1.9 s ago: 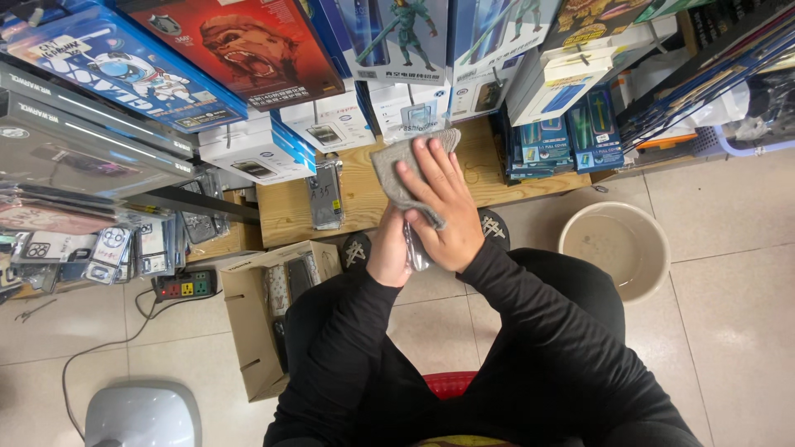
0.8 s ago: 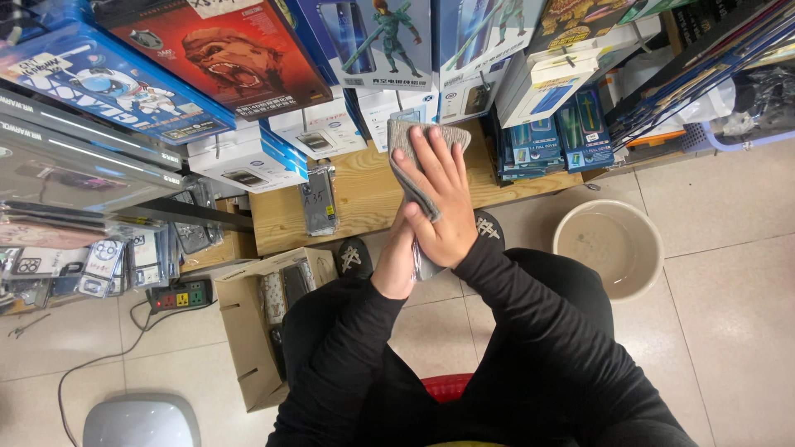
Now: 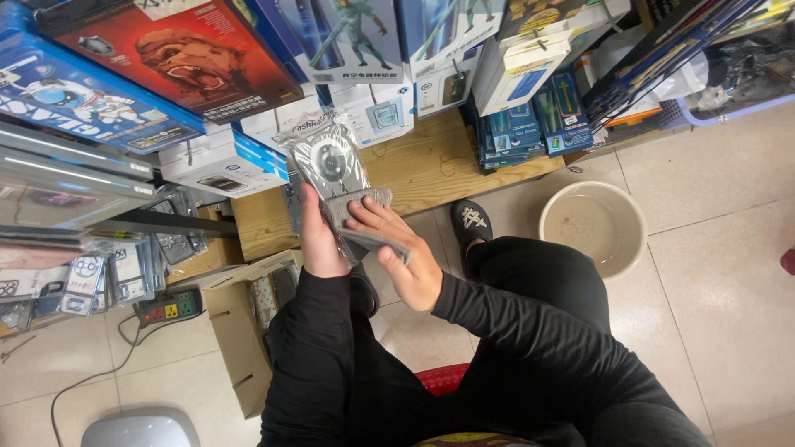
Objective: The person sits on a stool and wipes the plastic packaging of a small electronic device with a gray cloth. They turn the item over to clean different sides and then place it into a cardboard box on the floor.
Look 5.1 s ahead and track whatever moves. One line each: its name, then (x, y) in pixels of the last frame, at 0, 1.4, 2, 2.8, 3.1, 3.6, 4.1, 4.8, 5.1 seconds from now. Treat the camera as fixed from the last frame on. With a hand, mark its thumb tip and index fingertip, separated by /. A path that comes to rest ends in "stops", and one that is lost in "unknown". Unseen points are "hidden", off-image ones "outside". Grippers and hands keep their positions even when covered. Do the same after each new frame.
gray phone case in clear plastic packaging, marked A3: (340, 189) (289, 189) (353, 178) (349, 185) (355, 187) (338, 176) (359, 168) (384, 202) (378, 195)
gray cloth: (361, 223) (371, 252) (413, 231) (408, 237) (434, 186) (402, 237) (443, 178) (402, 180) (442, 177)
left hand: (301, 169)/(345, 162) (241, 187)/(257, 152) (389, 193)/(371, 168) (384, 191)/(364, 171) (393, 193)/(378, 175) (374, 187)/(355, 171) (391, 196)/(378, 178) (393, 216)/(397, 190) (382, 208)/(380, 184)
right hand: (383, 249)/(348, 222) (390, 256)/(353, 239) (424, 189)/(420, 188) (410, 192)/(395, 199) (463, 153)/(430, 154) (410, 202)/(397, 207) (471, 135)/(457, 147) (408, 198)/(395, 154) (483, 166)/(476, 155)

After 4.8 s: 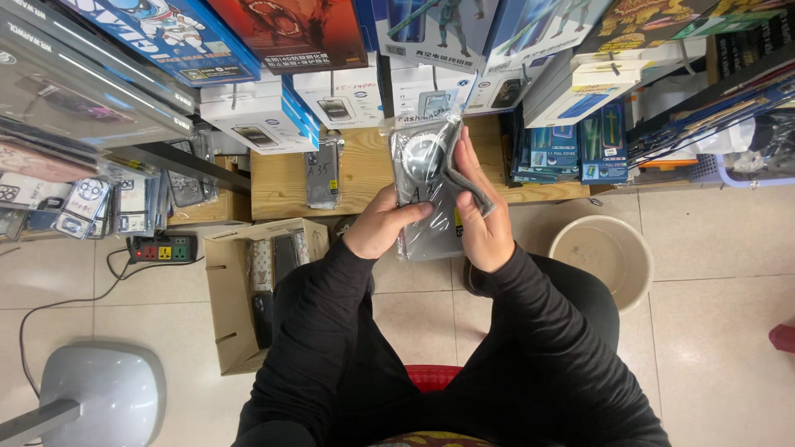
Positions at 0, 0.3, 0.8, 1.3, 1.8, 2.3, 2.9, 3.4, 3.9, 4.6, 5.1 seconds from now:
gray phone case in clear plastic packaging, marked A3: (426, 190) (420, 182) (421, 196) (346, 154) (421, 191) (395, 160) (436, 212) (398, 167) (435, 211) (377, 172) (434, 197)
gray cloth: (460, 171) (483, 178) (454, 171) (411, 213) (452, 167) (405, 205) (455, 158) (405, 215) (458, 164) (399, 243) (456, 186)
left hand: (433, 206)/(442, 181) (422, 196)/(424, 171) (426, 188)/(429, 164) (333, 142)/(323, 122) (423, 183)/(418, 152) (362, 146)/(403, 130) (432, 189)/(444, 160) (374, 154)/(401, 150) (432, 190)/(447, 161) (358, 152)/(362, 130) (430, 188)/(423, 151)
right hand: (462, 190)/(457, 143) (531, 175)/(521, 163) (442, 188)/(455, 141) (409, 233)/(401, 193) (451, 181)/(454, 142) (388, 257)/(374, 211) (444, 181)/(445, 136) (384, 262)/(382, 209) (449, 185)/(450, 139) (402, 264)/(390, 224) (456, 203)/(448, 160)

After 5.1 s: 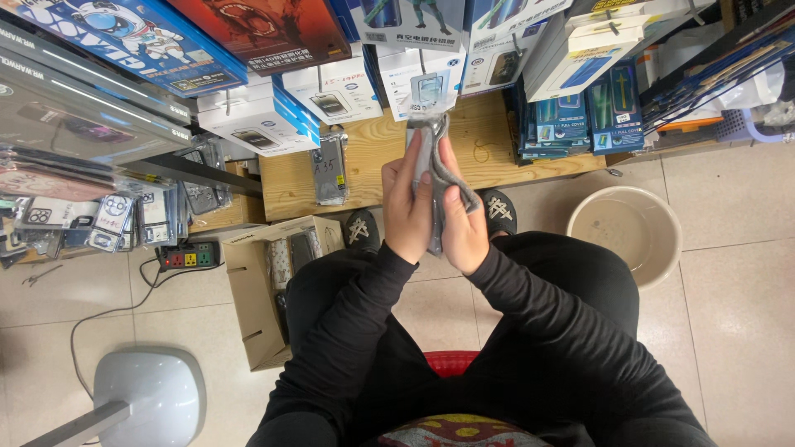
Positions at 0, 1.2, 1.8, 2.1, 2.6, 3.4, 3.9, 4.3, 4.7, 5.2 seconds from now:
gray phone case in clear plastic packaging, marked A3: (430, 184) (441, 191) (388, 161) (418, 176) (428, 177) (371, 161) (360, 141) (378, 147) (389, 152) (390, 149)
gray cloth: (447, 170) (463, 144) (401, 189) (427, 148) (473, 127) (385, 196) (438, 190) (441, 201) (451, 188) (442, 199)
left hand: (424, 175)/(414, 138) (454, 190)/(430, 148) (355, 150)/(404, 134) (420, 163)/(432, 133) (410, 174)/(410, 144) (330, 140)/(360, 124) (367, 148)/(340, 120) (414, 175)/(404, 151) (419, 178)/(407, 153) (416, 171)/(404, 147)
right hand: (447, 187)/(438, 144) (483, 157)/(467, 114) (385, 241)/(374, 187) (417, 189)/(411, 135) (479, 146)/(466, 92) (377, 248)/(358, 206) (475, 164)/(455, 162) (470, 164)/(453, 168) (477, 151)/(453, 151) (456, 158)/(443, 162)

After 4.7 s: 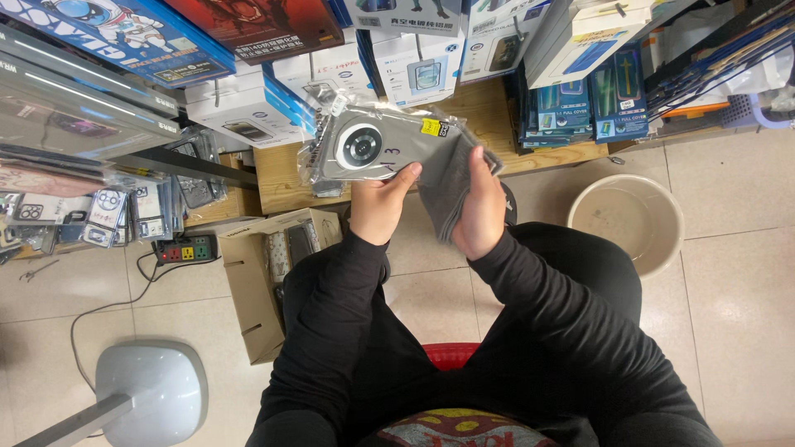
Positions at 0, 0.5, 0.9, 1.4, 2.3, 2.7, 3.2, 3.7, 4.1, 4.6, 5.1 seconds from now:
gray phone case in clear plastic packaging, marked A3: (385, 144) (386, 140) (392, 139) (382, 150) (421, 187) (395, 165) (412, 177) (340, 146) (388, 166) (415, 188) (325, 157)
gray cloth: (450, 181) (441, 192) (491, 139) (412, 173) (432, 141) (400, 173) (426, 152) (375, 216) (413, 187) (434, 166) (369, 230)
left hand: (416, 171)/(404, 144) (414, 164)/(401, 138) (416, 172)/(407, 150) (387, 154)/(377, 117) (401, 156)/(421, 136) (361, 149)/(396, 134) (401, 153)/(423, 133) (301, 132)/(335, 112) (365, 138)/(362, 106) (411, 163)/(394, 123) (293, 123)/(323, 128)
right hand: (477, 142)/(452, 142) (455, 150)/(441, 153) (521, 103)/(515, 118) (406, 195)/(402, 151) (409, 192)/(405, 127) (382, 218)/(374, 168) (406, 192)/(401, 141) (390, 246)/(361, 220) (421, 213)/(396, 179) (438, 186)/(422, 146) (382, 263)/(354, 236)

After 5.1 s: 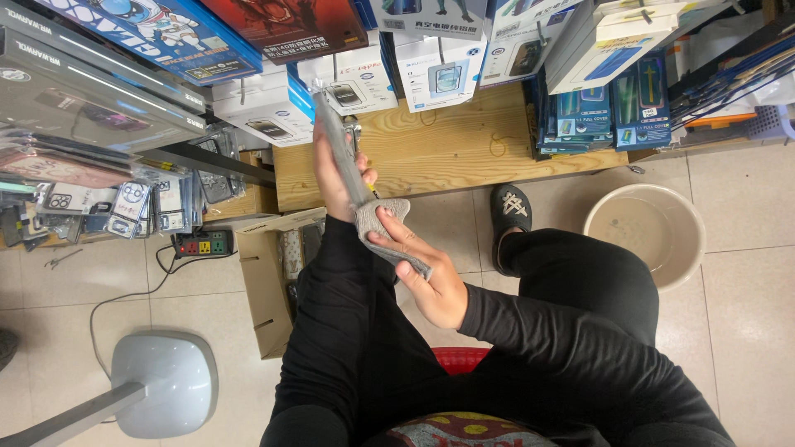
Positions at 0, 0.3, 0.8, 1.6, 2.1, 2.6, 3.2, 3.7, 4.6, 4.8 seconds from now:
gray phone case in clear plastic packaging, marked A3: (344, 158) (353, 157) (436, 201) (334, 145) (382, 143) (410, 157) (422, 190) (424, 193) (420, 178) (422, 181)
gray cloth: (386, 230) (434, 213) (453, 142) (406, 232) (437, 219) (493, 158) (440, 158) (453, 166) (414, 193) (470, 172)
left hand: (315, 124)/(344, 130) (314, 128)/(359, 114) (427, 155)/(450, 137) (280, 126)/(312, 92) (398, 154)/(351, 118) (426, 165)/(393, 116) (433, 170)/(425, 128) (430, 171)/(436, 133) (434, 164)/(436, 130) (423, 168)/(424, 121)
right hand: (398, 263)/(371, 236) (475, 198)/(451, 193) (426, 201)/(418, 135) (423, 238)/(387, 220) (461, 182)/(435, 179) (538, 134)/(513, 130) (452, 197)/(431, 150) (476, 165)/(445, 138) (425, 232)/(398, 194) (502, 163)/(467, 155)

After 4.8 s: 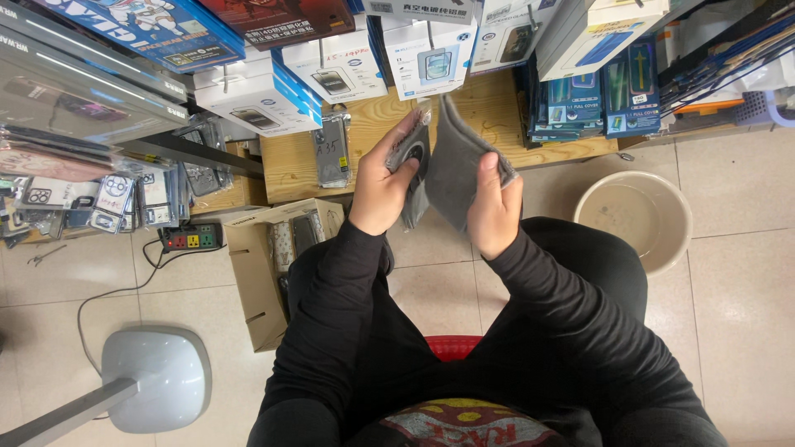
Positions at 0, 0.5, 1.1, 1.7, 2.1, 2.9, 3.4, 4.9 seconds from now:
gray phone case in clear plastic packaging, marked A3: (412, 171) (410, 179) (431, 187) (423, 172) (420, 182) (423, 154) stops
gray cloth: (461, 161) (430, 146) (440, 139) (439, 138) (432, 149) (412, 178) (416, 183) (412, 187)
left hand: (414, 158)/(414, 110) (434, 168)/(429, 124) (431, 191)/(441, 124) (427, 180)/(424, 109) (435, 178)/(422, 111) (432, 162)/(412, 111) (430, 163)/(411, 110) (419, 155)/(412, 110)
right hand: (493, 151)/(458, 144) (421, 180)/(416, 139) (441, 150)/(439, 111) (431, 169)/(428, 122) (426, 179)/(423, 129) (418, 222)/(396, 172) (431, 220)/(400, 178) (423, 229)/(389, 188)

